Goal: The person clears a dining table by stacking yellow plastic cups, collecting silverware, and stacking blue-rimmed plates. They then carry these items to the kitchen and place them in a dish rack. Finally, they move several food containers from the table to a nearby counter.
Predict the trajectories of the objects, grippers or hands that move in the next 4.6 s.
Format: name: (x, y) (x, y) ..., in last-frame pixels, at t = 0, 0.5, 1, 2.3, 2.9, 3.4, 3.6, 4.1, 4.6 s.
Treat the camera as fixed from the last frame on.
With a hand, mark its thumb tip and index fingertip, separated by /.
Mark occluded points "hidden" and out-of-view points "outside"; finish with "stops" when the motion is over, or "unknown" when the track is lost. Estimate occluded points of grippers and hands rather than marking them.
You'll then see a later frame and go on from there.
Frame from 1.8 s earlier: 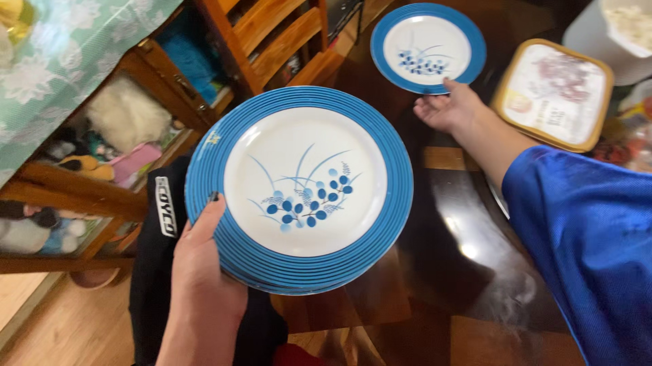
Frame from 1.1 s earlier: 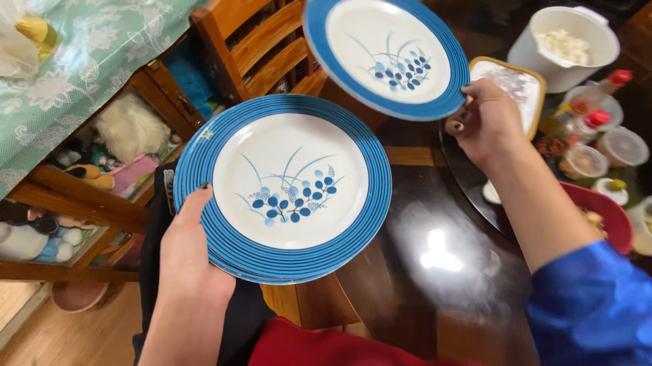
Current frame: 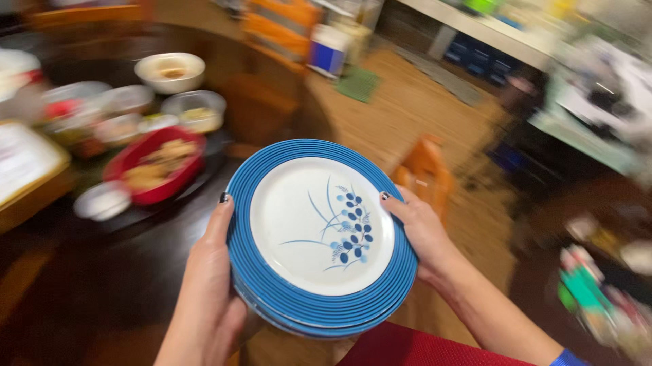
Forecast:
stack of blue-rimmed plates: (321, 244) (543, 262) (617, 221) (530, 33) (510, 7) (516, 5) outside outside outside
blue-rimmed floral plate: (322, 232) (549, 253) (620, 214) (532, 30) (512, 5) (516, 4) outside outside outside
left hand: (223, 204)/(256, 204) (485, 199)/(492, 207) (560, 170)/(561, 177) (508, 12)/(508, 20) outside outside outside outside outside
right hand: (382, 197)/(369, 191) outside/(627, 242) outside (570, 23)/(559, 25) outside/(537, 1) outside outside outside outside

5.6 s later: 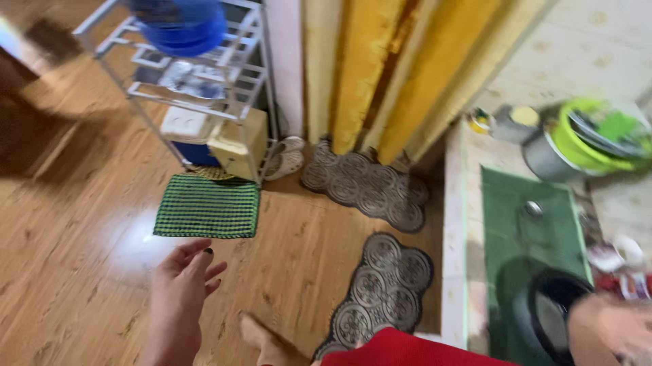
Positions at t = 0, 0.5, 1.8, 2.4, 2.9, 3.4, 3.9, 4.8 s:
left hand: (205, 252)/(209, 244) (13, 148)/(22, 143) outside outside outside outside outside outside
right hand: (543, 273)/(565, 275) (270, 70)/(279, 50) outside outside outside outside outside outside

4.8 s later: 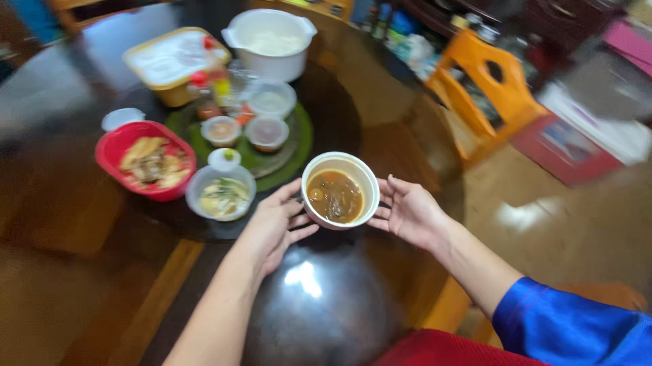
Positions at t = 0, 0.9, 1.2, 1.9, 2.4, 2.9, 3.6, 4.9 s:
white bowl of brown soup: (340, 190) outside hidden hidden hidden hidden hidden hidden
left hand: (300, 204)/(306, 182) outside unknown
right hand: (391, 178)/(364, 184) outside unknown

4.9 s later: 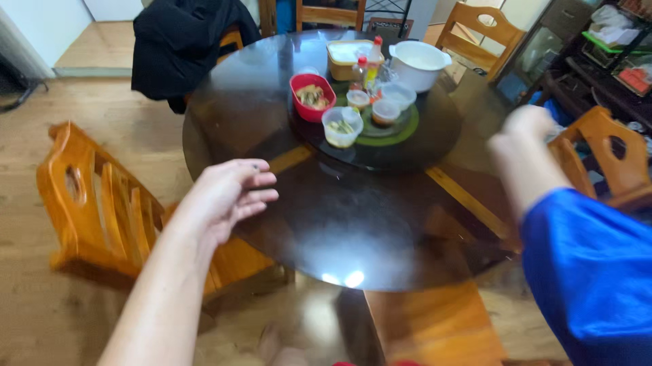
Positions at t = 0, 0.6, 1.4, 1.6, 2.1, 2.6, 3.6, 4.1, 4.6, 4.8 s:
clear plastic tub of vegetables: (342, 126) (342, 126) (344, 124) (350, 126) (478, 206) hidden hidden hidden hidden hidden
left hand: (251, 170)/(265, 168) (275, 129)/(284, 131) (325, 137)/(337, 133) (326, 144)/(342, 134) (437, 208)/(452, 196) unknown
right hand: (516, 98)/(501, 96) (418, 127)/(413, 128) (356, 157)/(358, 143) (357, 163)/(367, 149) (473, 262)/(501, 237) unknown

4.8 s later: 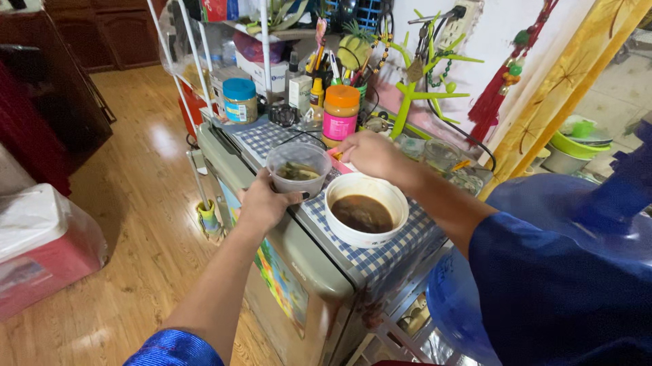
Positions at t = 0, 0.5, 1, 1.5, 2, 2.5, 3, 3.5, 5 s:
left hand: (301, 199)/(279, 172) (199, 250)/(144, 228) unknown
right hand: (351, 154)/(341, 154) (231, 179)/(204, 170) unknown

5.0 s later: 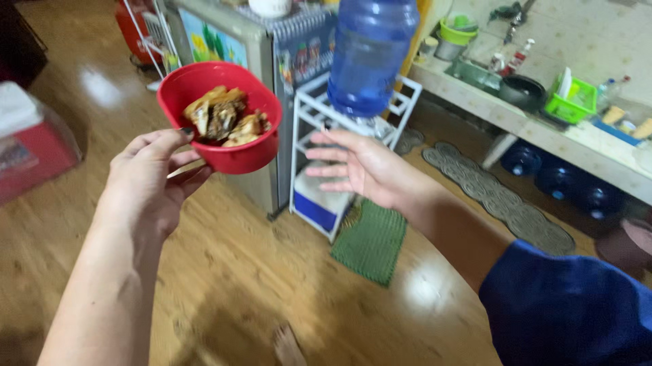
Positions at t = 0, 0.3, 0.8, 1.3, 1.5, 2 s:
red oval container of chicken: (220, 116) (199, 37) outside outside outside outside
left hand: (179, 135)/(177, 136) (170, 55)/(162, 51) outside (246, 14)/(233, 16) (266, 19)/(261, 25) (229, 1)/(232, 9)
right hand: (328, 130)/(311, 139) (332, 84)/(317, 96) (315, 7)/(302, 20) outside outside outside

